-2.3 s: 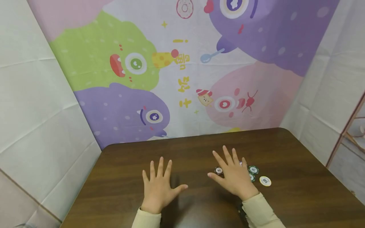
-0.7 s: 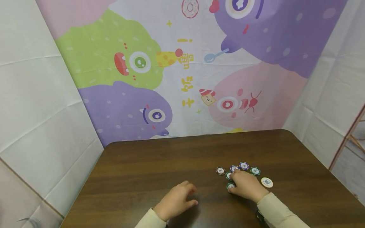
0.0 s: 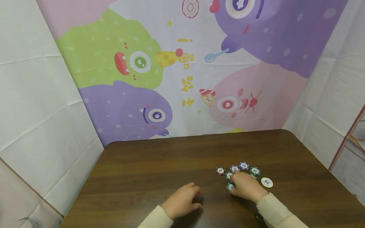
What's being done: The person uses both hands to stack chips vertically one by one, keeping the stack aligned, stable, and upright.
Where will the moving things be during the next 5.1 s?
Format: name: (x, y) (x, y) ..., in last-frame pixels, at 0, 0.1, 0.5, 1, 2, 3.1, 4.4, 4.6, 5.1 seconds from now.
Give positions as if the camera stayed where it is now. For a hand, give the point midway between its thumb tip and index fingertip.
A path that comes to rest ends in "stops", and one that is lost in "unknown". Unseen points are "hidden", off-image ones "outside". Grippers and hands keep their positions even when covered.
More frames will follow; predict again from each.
green poker chip: (231, 187) (231, 187) (231, 187) (222, 191) (204, 203) stops
right hand: (229, 186) (228, 186) (228, 185) (218, 187) (202, 200) (202, 197) (217, 172) (220, 168) (217, 166)

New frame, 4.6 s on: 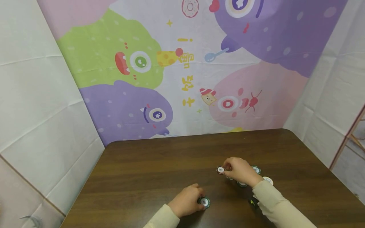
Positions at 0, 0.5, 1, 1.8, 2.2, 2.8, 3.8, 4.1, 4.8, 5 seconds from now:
brown poker chip: (221, 170) (221, 170) (220, 169) (219, 172) (218, 175) (211, 184) (207, 196) (206, 199) stops
right hand: (220, 167) (217, 165) (217, 170) (218, 171) (215, 173) (208, 181) (204, 194) (204, 196) stops

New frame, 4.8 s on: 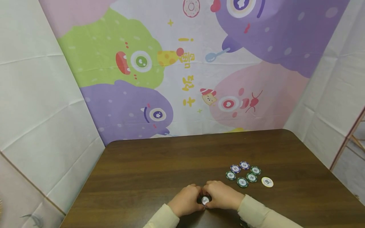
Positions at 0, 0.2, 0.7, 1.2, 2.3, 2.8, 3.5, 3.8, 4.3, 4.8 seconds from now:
green poker chip: (231, 175) (231, 175) (231, 175) (231, 175) (231, 175) (230, 175) (230, 176) (227, 175) (219, 179) (213, 187)
right hand: (202, 198) (202, 198) (202, 195) (207, 183) (224, 171) (226, 174) (226, 174) (223, 173) (216, 176) (210, 184)

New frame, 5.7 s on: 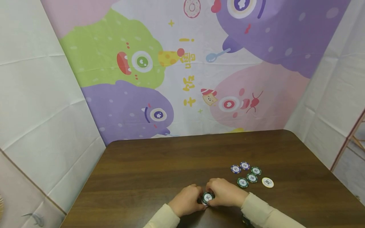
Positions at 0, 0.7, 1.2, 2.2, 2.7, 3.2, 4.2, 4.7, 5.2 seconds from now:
right hand: (205, 194) (203, 197) (202, 198) (213, 184) (227, 177) (236, 176) (237, 180) stops

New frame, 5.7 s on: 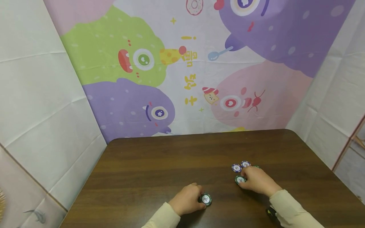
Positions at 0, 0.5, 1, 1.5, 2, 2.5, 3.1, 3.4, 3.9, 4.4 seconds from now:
green poker chip: (241, 181) (229, 181) (219, 186) (210, 193) (206, 198) stops
right hand: (236, 178) (225, 178) (216, 183) (207, 190) (204, 195) (204, 196) (204, 195) (204, 192) (212, 183) (228, 170)

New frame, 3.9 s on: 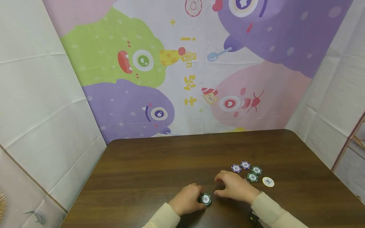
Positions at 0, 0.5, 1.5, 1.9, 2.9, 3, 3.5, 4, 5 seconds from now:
brown poker chip: hidden hidden (243, 182) (243, 182) (243, 182) (243, 182) (240, 180) (229, 179) (209, 194)
right hand: (212, 183) (228, 170) (238, 177) (238, 179) (238, 180) (238, 180) (236, 178) (225, 177) (206, 191)

